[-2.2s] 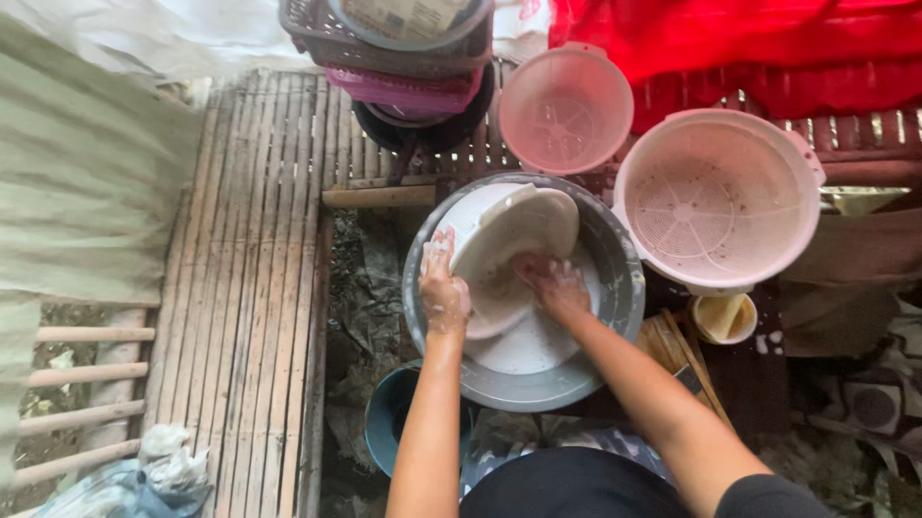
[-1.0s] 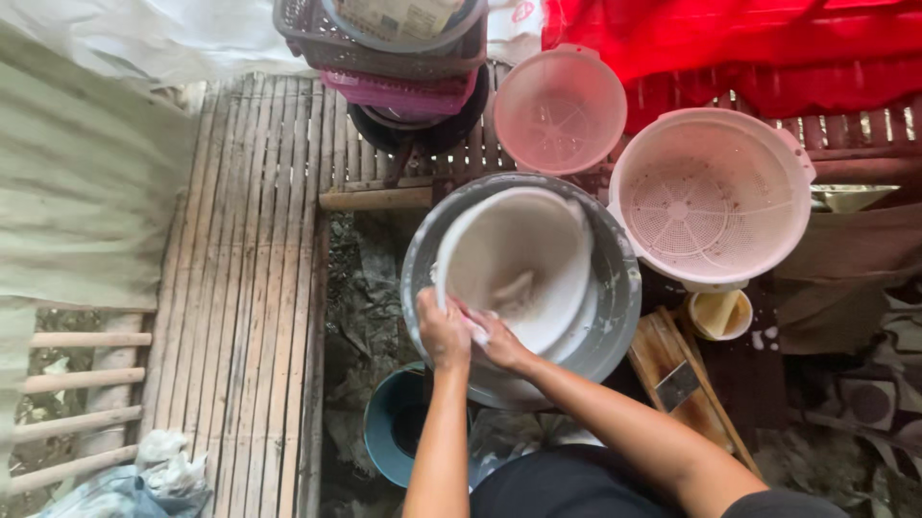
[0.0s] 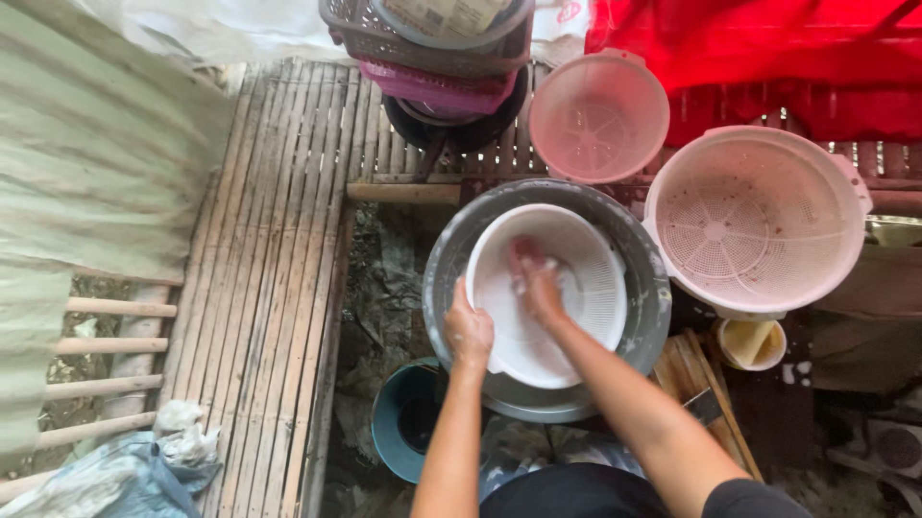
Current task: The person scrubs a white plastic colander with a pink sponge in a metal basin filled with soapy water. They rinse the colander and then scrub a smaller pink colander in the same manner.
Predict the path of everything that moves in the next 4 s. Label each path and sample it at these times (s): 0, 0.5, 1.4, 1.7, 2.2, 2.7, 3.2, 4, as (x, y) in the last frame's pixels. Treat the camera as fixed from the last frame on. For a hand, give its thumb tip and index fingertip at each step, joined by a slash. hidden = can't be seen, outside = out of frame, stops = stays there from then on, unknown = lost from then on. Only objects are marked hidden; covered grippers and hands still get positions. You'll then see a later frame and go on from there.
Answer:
pink sponge: (523, 253) (486, 305) (525, 256) (537, 256) (501, 295) (504, 329) (503, 321) (506, 264)
left hand: (472, 304)/(463, 270) (471, 296)/(458, 264) (472, 316)/(466, 287) (466, 299)/(459, 272) (478, 318)/(457, 298) (470, 317)/(447, 296) stops
right hand: (522, 264)/(522, 264) (500, 302)/(513, 297) (515, 273)/(507, 279) (530, 288)/(532, 267) (518, 313)/(506, 291) (519, 339)/(498, 318) (523, 337)/(504, 319) (510, 285)/(506, 259)

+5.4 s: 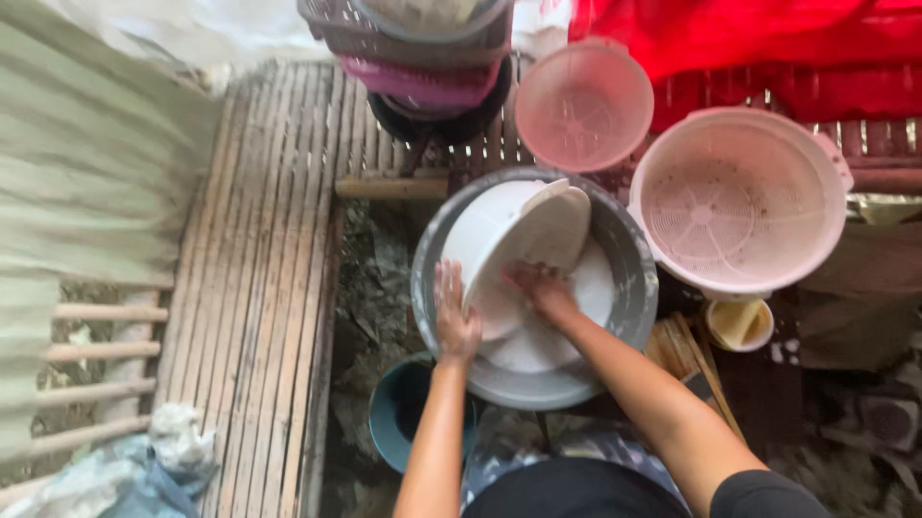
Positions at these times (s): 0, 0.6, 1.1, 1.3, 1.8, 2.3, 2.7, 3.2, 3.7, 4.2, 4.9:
white plastic colander: (516, 256) (526, 251) (529, 251) (520, 252) (527, 268) (535, 279) (546, 286) (537, 290) (533, 298) (541, 279) (504, 283)
pink sponge: (519, 275) (510, 288) (507, 293) (502, 290) (488, 281) (504, 248) (495, 242) (502, 212) (548, 197) (493, 214) (584, 243)
left hand: (465, 304)/(456, 259) (475, 285)/(486, 236) (477, 274)/(492, 224) (468, 273)/(482, 224) (463, 281)/(451, 245) (466, 302)/(455, 269) (477, 315)/(471, 284) (476, 310)/(463, 261) (474, 325)/(466, 274) (478, 275)/(471, 243) (459, 297)/(440, 260)
right hand: (523, 292)/(503, 275) (511, 296)/(506, 292) (505, 291)/(496, 282) (474, 318)/(470, 297) (500, 280)/(501, 263) (496, 270)/(505, 243) (485, 267)/(504, 235) (490, 230)/(493, 200) (527, 218)/(548, 181) (492, 249)/(498, 195) (558, 256)/(591, 223)

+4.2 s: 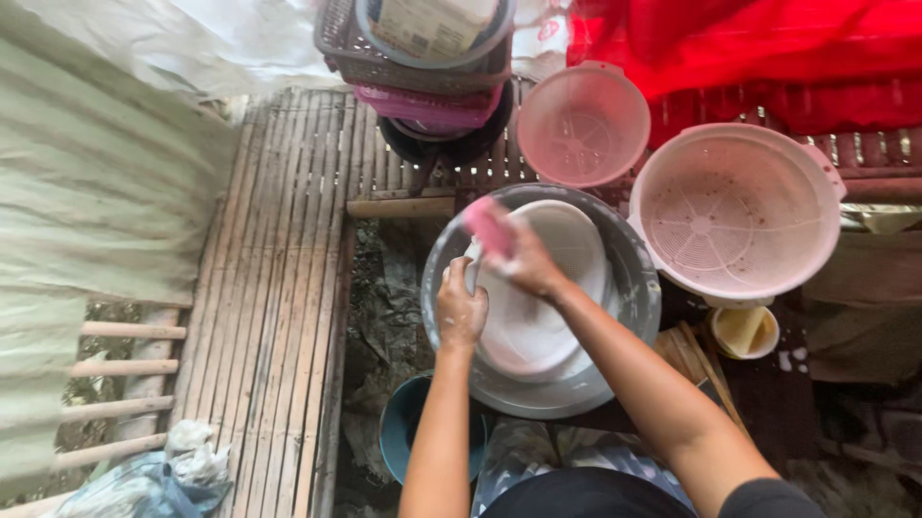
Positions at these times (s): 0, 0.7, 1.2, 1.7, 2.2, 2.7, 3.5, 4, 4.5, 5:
white plastic colander: (536, 288) (501, 292) (505, 292) (505, 292) (516, 290) (525, 289) (527, 287) (494, 280) (500, 275) (525, 289)
pink sponge: (488, 226) (579, 253) (487, 235) (535, 199) (524, 194) (506, 202) (480, 228) (540, 256) (521, 268) (501, 280)
left hand: (475, 285)/(468, 254) (458, 306)/(439, 271) (471, 305)/(464, 262) (472, 327)/(450, 274) (465, 311)/(462, 262) (479, 316)/(468, 279) (472, 311)/(462, 272) (459, 300)/(458, 256) (473, 297)/(477, 254) (461, 326)/(445, 302)
right hand: (488, 259)/(493, 208) (554, 266)/(584, 233) (502, 246)/(497, 215) (526, 219)/(542, 178) (506, 208)/(530, 175) (500, 222)/(510, 180) (477, 246)/(492, 215) (543, 276)/(533, 253) (479, 347)/(479, 331) (492, 304)/(489, 296)

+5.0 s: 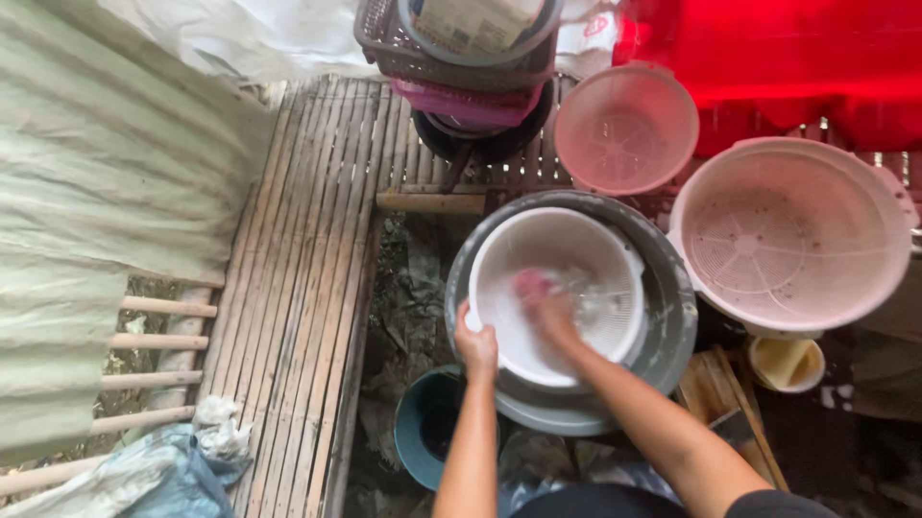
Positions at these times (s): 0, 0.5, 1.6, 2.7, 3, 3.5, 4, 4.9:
white plastic colander: (555, 296) (563, 301) (558, 299) (559, 302) (561, 300) (557, 301) (557, 303) (576, 273)
pink sponge: (530, 285) (551, 262) (512, 289) (518, 312) (562, 267) (537, 310) (540, 313) hidden
left hand: (487, 328)/(472, 302) (493, 336)/(476, 312) (491, 336)/(476, 316) (488, 335)/(468, 315) (491, 334)/(472, 312) (490, 335)/(477, 313) (485, 331)/(468, 306) (544, 356)/(508, 302)
right hand: (519, 308)/(516, 300) (541, 284)/(535, 270) (520, 308)/(511, 287) (522, 346)/(512, 313) (553, 293)/(555, 270) (540, 331)/(541, 295) (533, 320)/(533, 306) (670, 268)/(654, 245)

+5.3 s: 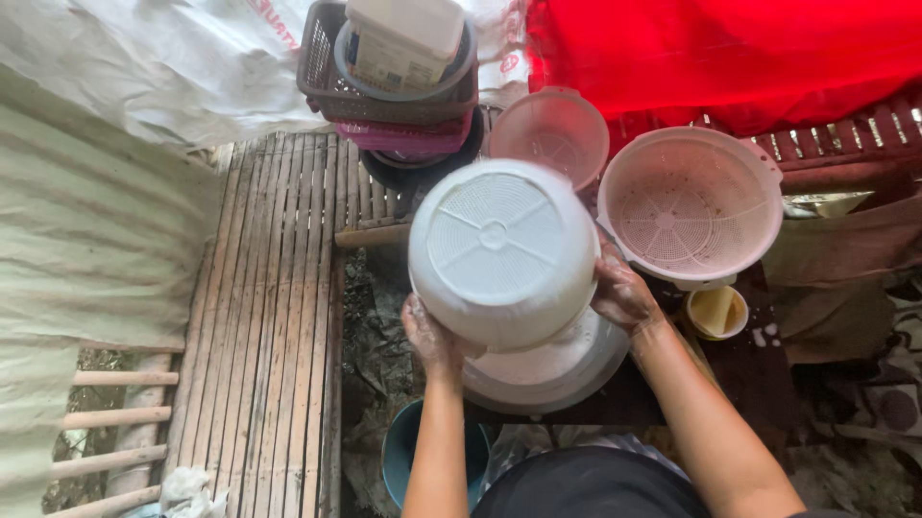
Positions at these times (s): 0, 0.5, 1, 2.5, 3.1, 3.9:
left hand: (414, 306)/(425, 293) (418, 298)/(429, 286) (407, 292)/(427, 277) (428, 287)/(442, 281) (408, 291)/(430, 280) (440, 294)/(427, 260)
right hand: (595, 255)/(582, 225) (580, 258)/(566, 247) (571, 268)/(562, 260) (596, 251)/(575, 251) (590, 253)/(569, 264) (605, 210)/(578, 231)

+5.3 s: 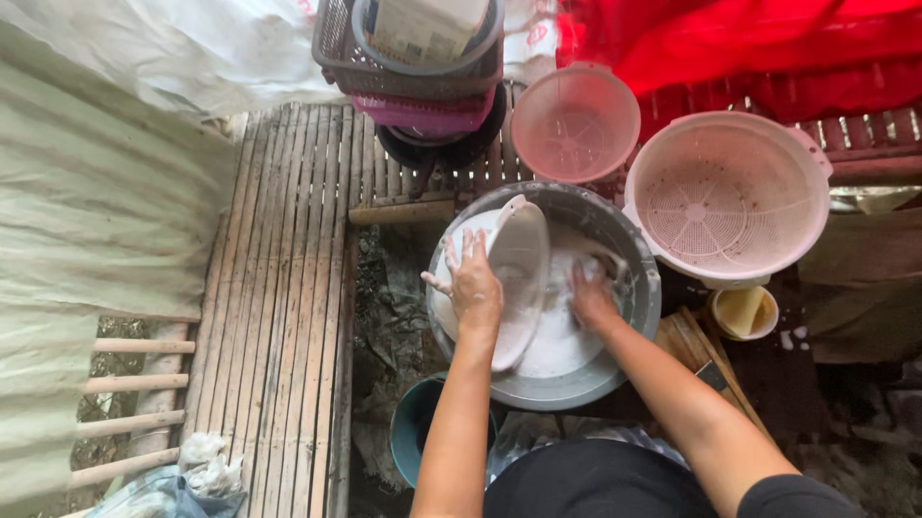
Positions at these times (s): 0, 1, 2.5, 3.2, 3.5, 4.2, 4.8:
white plastic colander: (494, 285) (494, 282) (490, 262) (490, 269) (488, 265) (490, 269) (503, 268)
pink sponge: hidden (520, 266) hidden hidden hidden hidden (502, 293)
left hand: (478, 276)/(479, 235) (493, 289)/(483, 233) (517, 250)/(529, 226) (491, 237)/(499, 218) (489, 237)/(499, 217) (490, 233)/(496, 215) (463, 324)/(441, 290)
right hand: (567, 292)/(561, 268) (525, 290)/(519, 262) (503, 305)/(501, 277) (506, 319)/(503, 297) (471, 350)/(462, 329) (468, 335)/(470, 309) (503, 314)/(491, 296)

